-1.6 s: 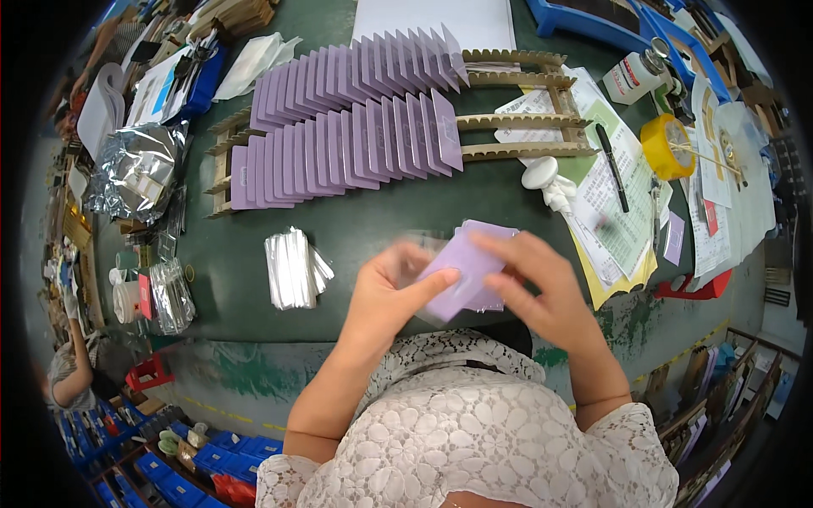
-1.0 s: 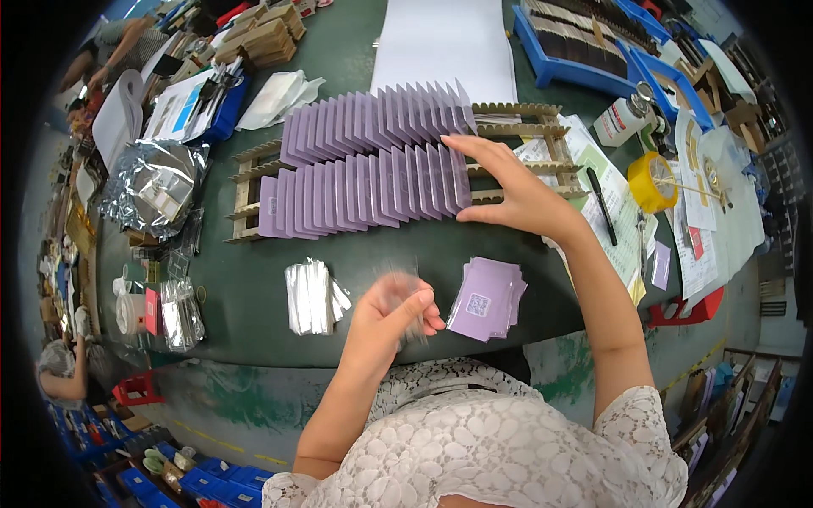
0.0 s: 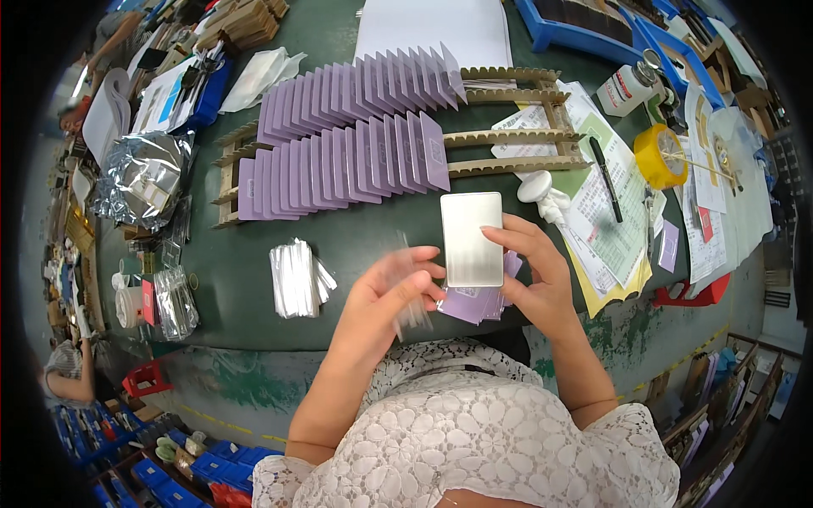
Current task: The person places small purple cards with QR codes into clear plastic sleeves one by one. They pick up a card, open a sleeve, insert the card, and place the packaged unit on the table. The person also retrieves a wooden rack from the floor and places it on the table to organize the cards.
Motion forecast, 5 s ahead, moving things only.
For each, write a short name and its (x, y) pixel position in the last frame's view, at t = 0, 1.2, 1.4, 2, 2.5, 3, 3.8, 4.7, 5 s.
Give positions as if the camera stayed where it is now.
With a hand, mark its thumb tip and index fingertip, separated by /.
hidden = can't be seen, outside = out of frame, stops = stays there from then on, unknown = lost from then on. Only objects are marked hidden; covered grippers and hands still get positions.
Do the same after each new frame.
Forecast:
purple QR code card: (473, 239) (491, 257) (492, 259) (466, 269) (473, 287) (470, 305) stops
purple QR code card: (433, 150) (433, 150) (433, 150) (433, 150) (433, 150) (421, 149) (465, 262) (436, 292) (440, 293)
bunch of clear plastic sleeves: (409, 290) (413, 308) (417, 312) (402, 297) (403, 286) (387, 286) (407, 279) (363, 277) (367, 276)
left hand: (424, 275)/(431, 254) (431, 310)/(436, 315) (442, 320)/(440, 319) (423, 301)/(429, 299) (421, 275)/(426, 267) (412, 292)/(421, 272) (437, 296)/(435, 275) (392, 285)/(402, 277) (398, 285)/(410, 275)
right hand: (493, 277)/(488, 234) (506, 272)/(498, 264) (508, 277)/(500, 261) (489, 271)/(484, 242) (494, 276)/(488, 249) (446, 199)/(426, 112) (499, 285)/(500, 227) (491, 275)/(474, 266) (487, 275)/(479, 269)

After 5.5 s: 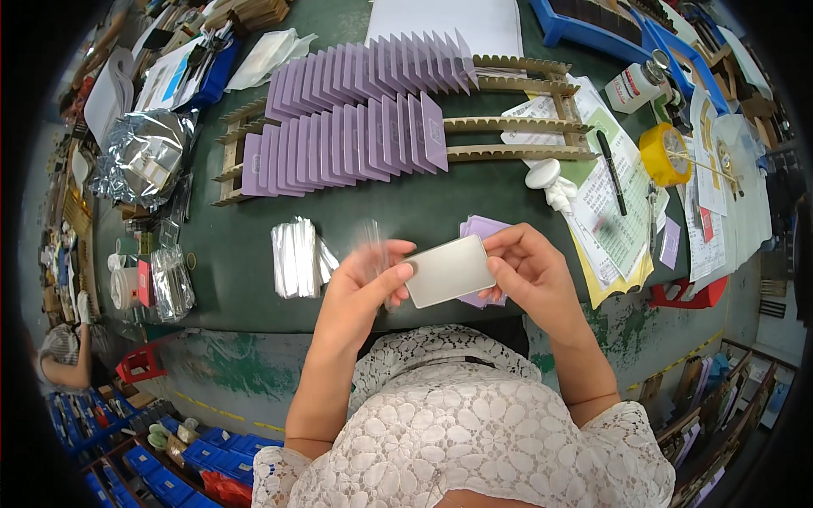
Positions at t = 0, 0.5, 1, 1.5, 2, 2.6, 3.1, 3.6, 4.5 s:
purple QR code card: (448, 271) (461, 257) (459, 250) (440, 259) (438, 259) (354, 265) (214, 269) (160, 265) (241, 251)
bunch of clear plastic sleeves: (371, 254) (367, 259) (399, 276) (388, 264) (383, 254) (311, 266) (201, 296) (154, 296) (227, 270)
left hand: (402, 265)/(407, 247) (386, 262)/(396, 264) (423, 296)/(421, 291) (423, 274)/(419, 268) (415, 274)/(409, 257) (323, 270)/(334, 262) (197, 283)/(203, 276) (146, 287)/(155, 281) (232, 268)/(231, 263)
right hand: (494, 264)/(487, 250) (511, 250)/(506, 238) (515, 246)/(509, 223) (485, 252)/(473, 229) (478, 233)/(458, 211) (390, 249)/(377, 223) (385, 260)/(373, 246) (463, 251)/(449, 238) (439, 248)/(427, 237)

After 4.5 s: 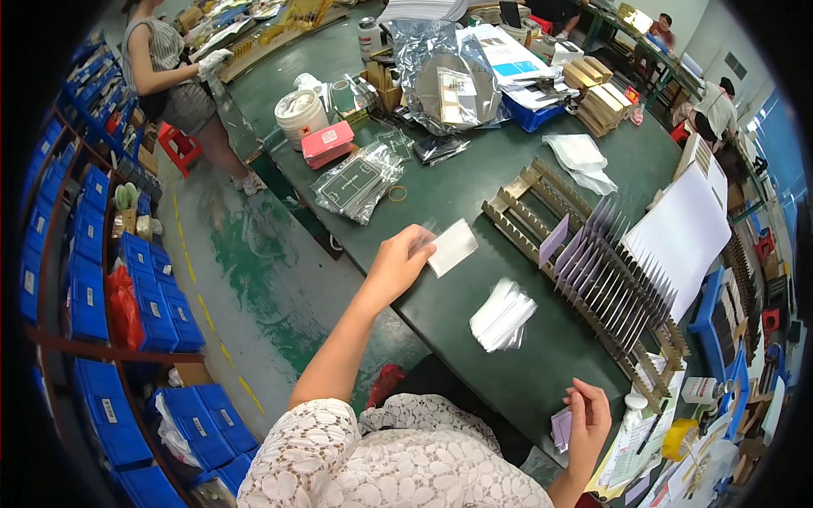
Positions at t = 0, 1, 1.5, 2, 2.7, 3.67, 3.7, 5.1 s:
purple QR code card: (451, 248) (456, 237) (416, 148) (393, 101) (405, 106) hidden hidden hidden
purple QR code card: (627, 335) (627, 335) (627, 335) (627, 335) (627, 335) (627, 335) (627, 336) (605, 399)
bunch of clear plastic sleeves: (422, 240) (437, 233) hidden hidden hidden (519, 316) (520, 334) (569, 389)
left hand: (432, 248)/(428, 240) (443, 236)/(438, 231) (397, 159)/(393, 159) (380, 99)/(375, 99) (400, 98)/(396, 100) (528, 289)/(528, 289) (541, 320)/(540, 321) (573, 396)/(567, 402)
right hand: (577, 395)/(576, 384) (553, 388)/(553, 374) (557, 391)/(556, 378) (571, 399)/(571, 385) (567, 395)/(567, 382) (614, 366)/(650, 322) (613, 361)/(647, 316) (615, 416)/(610, 413)

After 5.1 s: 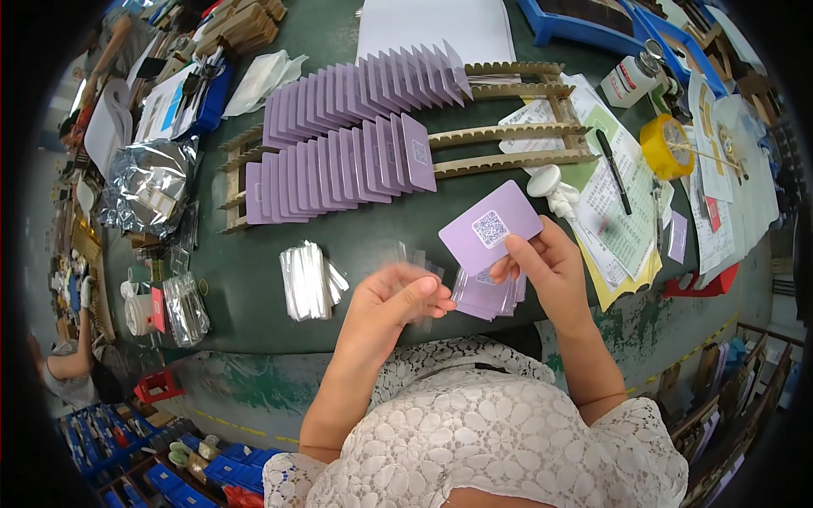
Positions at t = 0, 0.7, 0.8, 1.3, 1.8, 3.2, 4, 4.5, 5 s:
purple QR code card: (490, 227) (485, 237) (485, 239) (477, 255) (473, 262) (496, 226) (483, 247) (465, 275) (486, 270)
bunch of clear plastic sleeves: (417, 277) (430, 302) (424, 302) (405, 255) (405, 260) (417, 289) (417, 290) (410, 273) (391, 264)
left hand: (427, 279)/(435, 285) (454, 293)/(456, 295) (439, 279)/(446, 281) (438, 254)/(443, 258) (438, 262)/(444, 263) (439, 300)/(427, 283) (439, 287)/(436, 274) (454, 280)/(446, 272) (428, 267)/(425, 252)
right hand: (512, 241)/(507, 241) (508, 249)/(498, 240) (508, 251)/(500, 244) (496, 268)/(492, 263) (496, 272)/(486, 262) (515, 245)/(506, 235) (502, 262)/(494, 255) (498, 273)/(488, 230) (522, 246)/(507, 229)

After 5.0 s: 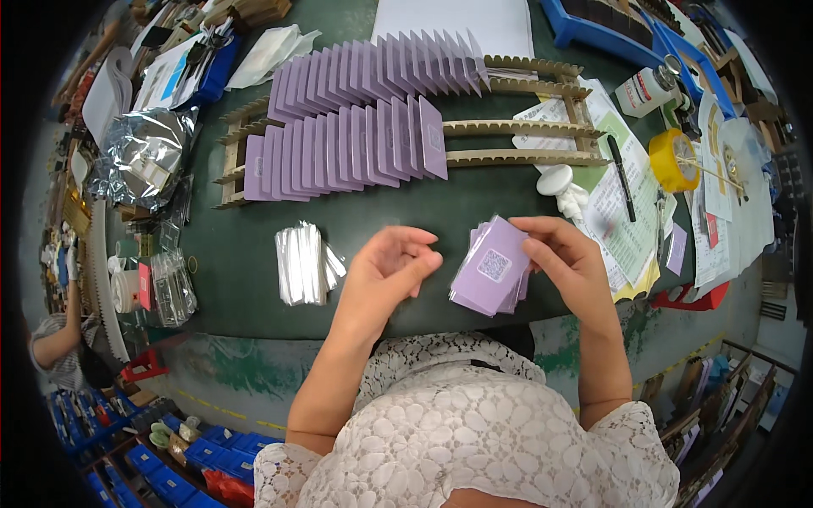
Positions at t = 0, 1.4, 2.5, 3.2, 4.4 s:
purple QR code card: (493, 265) (482, 251) (458, 276) (459, 264) (493, 269)
left hand: (433, 257)/(430, 242) (434, 274)/(445, 253) (427, 289)/(436, 277) (424, 278)/(430, 265) (391, 255)/(407, 255)
right hand: (531, 244)/(517, 225) (525, 250)/(519, 215) (500, 268)/(490, 241) (495, 261)/(486, 233) (443, 180)/(417, 100)

